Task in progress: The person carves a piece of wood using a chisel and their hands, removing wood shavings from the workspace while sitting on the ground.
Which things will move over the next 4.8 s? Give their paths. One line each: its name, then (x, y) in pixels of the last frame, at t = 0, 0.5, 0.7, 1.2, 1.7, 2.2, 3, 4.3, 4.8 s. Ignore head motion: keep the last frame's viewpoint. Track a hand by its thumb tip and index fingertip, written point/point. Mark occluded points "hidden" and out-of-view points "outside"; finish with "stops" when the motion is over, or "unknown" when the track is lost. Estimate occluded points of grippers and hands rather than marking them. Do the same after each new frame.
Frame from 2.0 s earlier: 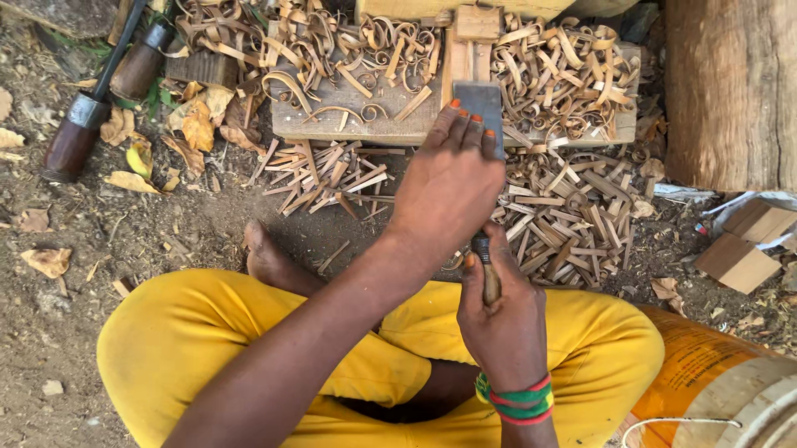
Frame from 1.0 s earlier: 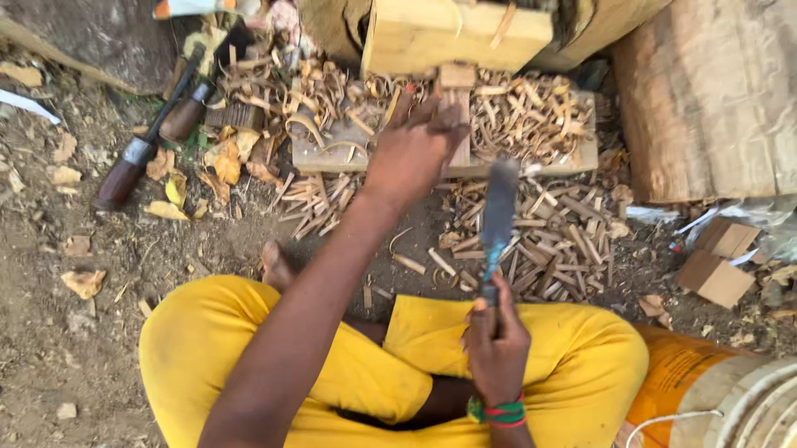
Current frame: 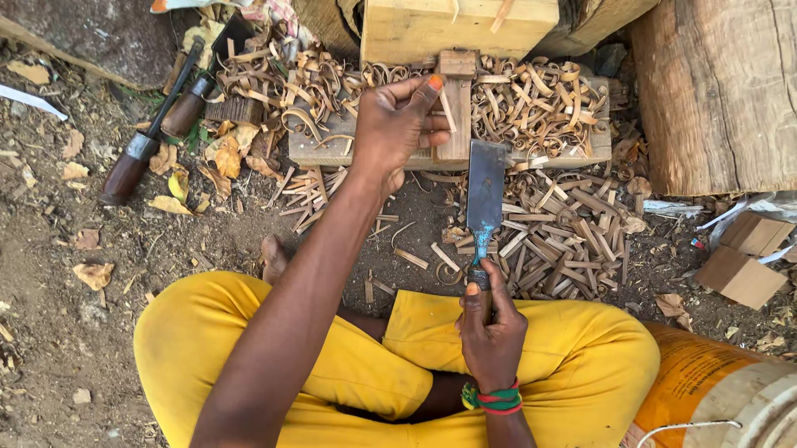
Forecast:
thin flat wooden strip: (447, 109) (450, 114) (451, 114) hidden hidden hidden hidden (461, 122) (468, 122)
left hand: (439, 87)/(442, 76) (443, 99)/(444, 79) (444, 98)/(444, 78) (434, 91)/(430, 85) (444, 111)/(441, 96) (429, 135)/(442, 102) (428, 142)/(442, 116) (431, 142)/(445, 118) (433, 142)/(448, 118)

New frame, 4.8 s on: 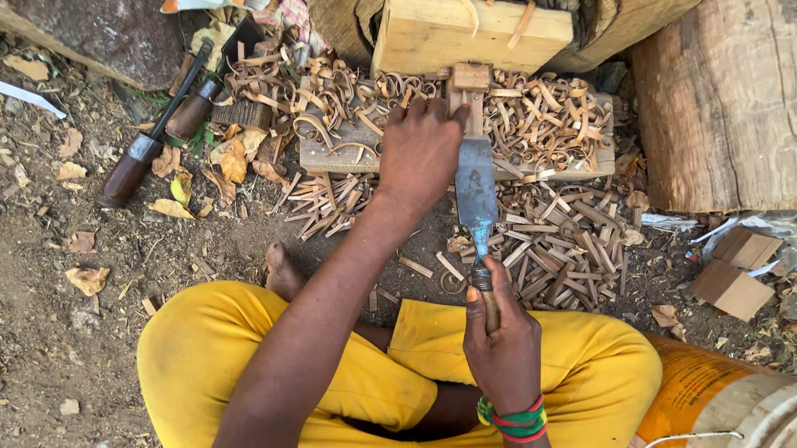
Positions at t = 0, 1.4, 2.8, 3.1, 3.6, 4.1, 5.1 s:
wide flat chisel with blue neck and wooden handle: (479, 228) (479, 228) (472, 204) (465, 176) (507, 225) (483, 225) (473, 187)
left hand: (440, 137)/(456, 113) (440, 139)/(460, 108) (480, 174)/(477, 145) (464, 160)/(463, 159) (428, 144)/(470, 113) (439, 141)/(471, 120) (471, 156)/(469, 134)
right hand: (472, 289)/(487, 255) (471, 289)/(487, 257) (460, 262)/(475, 226) (454, 232)/(472, 194) (497, 283)/(511, 246) (474, 284)/(489, 251) (463, 249)/(474, 213)

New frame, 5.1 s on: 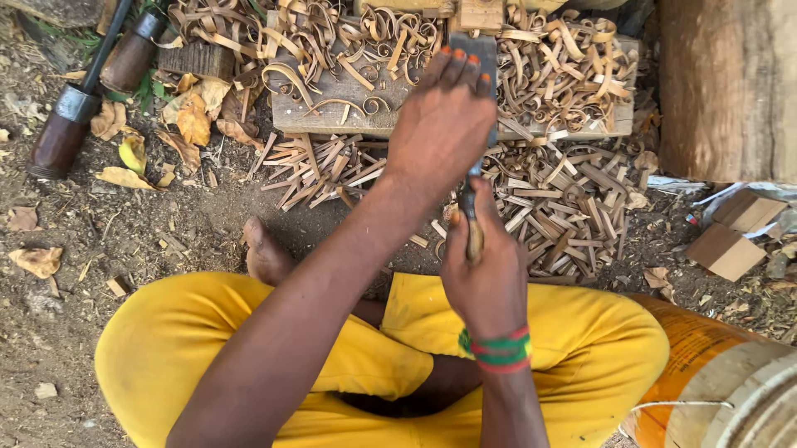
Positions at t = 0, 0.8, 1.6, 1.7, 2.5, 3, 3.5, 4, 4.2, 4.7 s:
wide flat chisel with blue neck and wooden handle: (473, 147) (502, 214) (486, 201) (488, 201) (488, 195) (488, 202) (747, 369) (660, 258) (645, 257) (633, 254)
left hand: (471, 109)/(469, 83) (435, 94)/(461, 82) (440, 44)/(472, 12) (450, 47)/(482, 16) (330, 141)/(335, 130) (355, 125)/(360, 117) (408, 171)/(408, 157) (484, 232)/(486, 225) (499, 223)/(485, 216) (485, 223)/(481, 221)
right hand: (461, 220)/(475, 179) (479, 279)/(498, 246) (467, 260)/(484, 230) (468, 258)/(485, 229) (466, 252)/(487, 224) (471, 261)/(486, 226) (652, 340)/(722, 326) (609, 287)/(652, 280) (600, 284)/(642, 278) (596, 282)/(634, 276)

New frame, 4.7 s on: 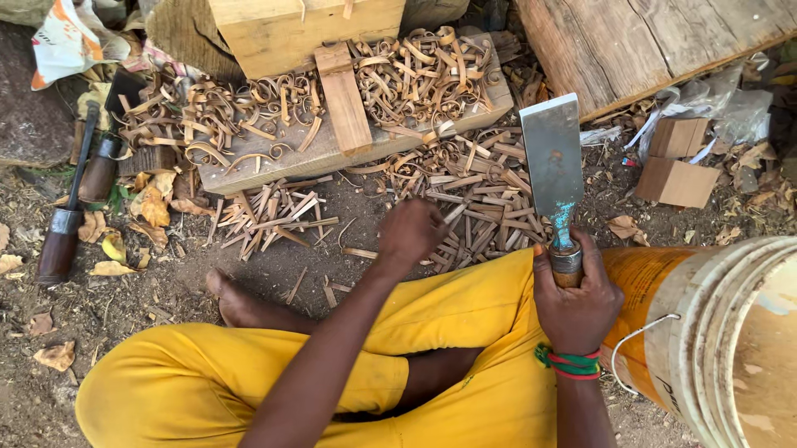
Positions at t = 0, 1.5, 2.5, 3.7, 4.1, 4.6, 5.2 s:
wide flat chisel with blue neck and wooden handle: (560, 212) (582, 223) (596, 232) (513, 196) (437, 197) (429, 195) (432, 193)
left hand: (442, 230)/(440, 230) (424, 223)/(430, 218) (515, 243)/(506, 228) (341, 123)/(338, 101) (360, 123)/(354, 99) (352, 126)/(356, 99) (338, 105)/(340, 87)
right hand: (538, 248)/(570, 232) (548, 256)/(580, 243) (554, 259)/(586, 249) (488, 250)/(498, 244) (424, 251)/(432, 244) (418, 251)/(424, 239) (420, 249)/(426, 237)

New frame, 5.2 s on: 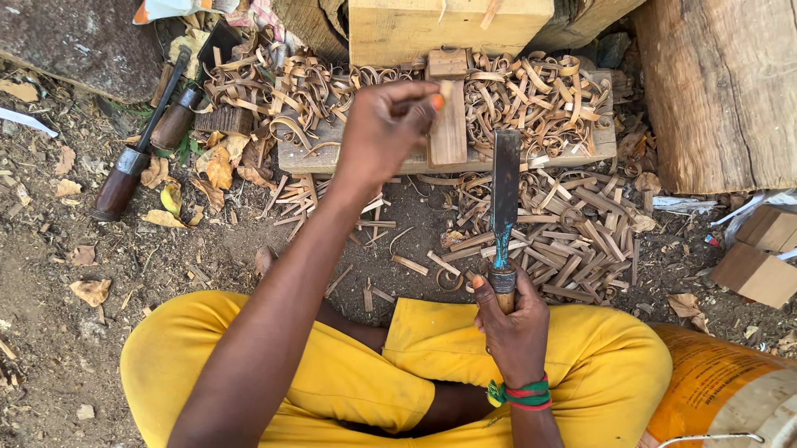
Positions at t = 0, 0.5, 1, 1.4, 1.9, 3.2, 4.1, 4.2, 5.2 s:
wide flat chisel with blue neck and wooden handle: (503, 225) (501, 225) (500, 225) (501, 225) (491, 227) (483, 230) stops
thin flat wooden strip: (443, 93) (430, 106) (441, 102) (450, 98) (457, 106) (456, 101) hidden hidden (459, 120)
left hand: (433, 113)/(439, 94) (433, 108)/(428, 74) (437, 117)/(453, 108) (436, 133)/(448, 120) (442, 132)/(439, 116) (428, 133)/(452, 105) (440, 108)/(434, 80) (443, 106)/(439, 90) (440, 124)/(465, 106)

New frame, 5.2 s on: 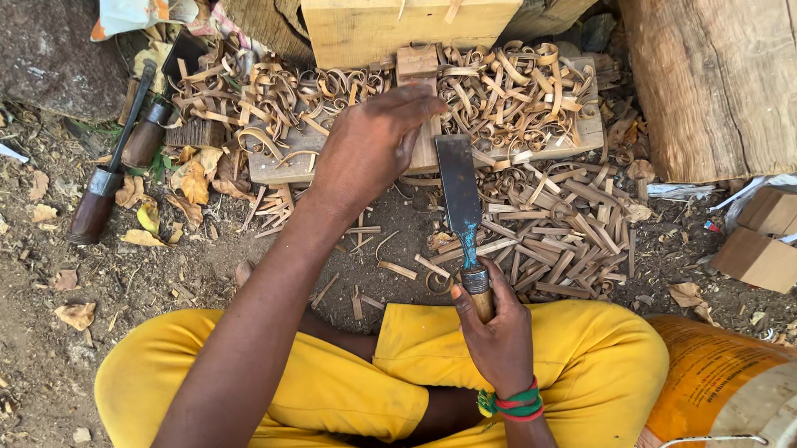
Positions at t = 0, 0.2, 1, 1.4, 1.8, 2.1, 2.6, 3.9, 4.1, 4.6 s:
thin flat wooden strip: (435, 121) (432, 107) (435, 103) (439, 101) (439, 102) (436, 102) (436, 105) (441, 98) stops
left hand: (415, 126)/(440, 106) (418, 131)/(431, 112) (414, 135)/(426, 113) (391, 129)/(428, 107) (402, 133)/(435, 111) (402, 123)/(431, 107) (421, 136)/(421, 123) (421, 139)/(429, 105) (403, 137)/(430, 103) (404, 141)/(429, 102)

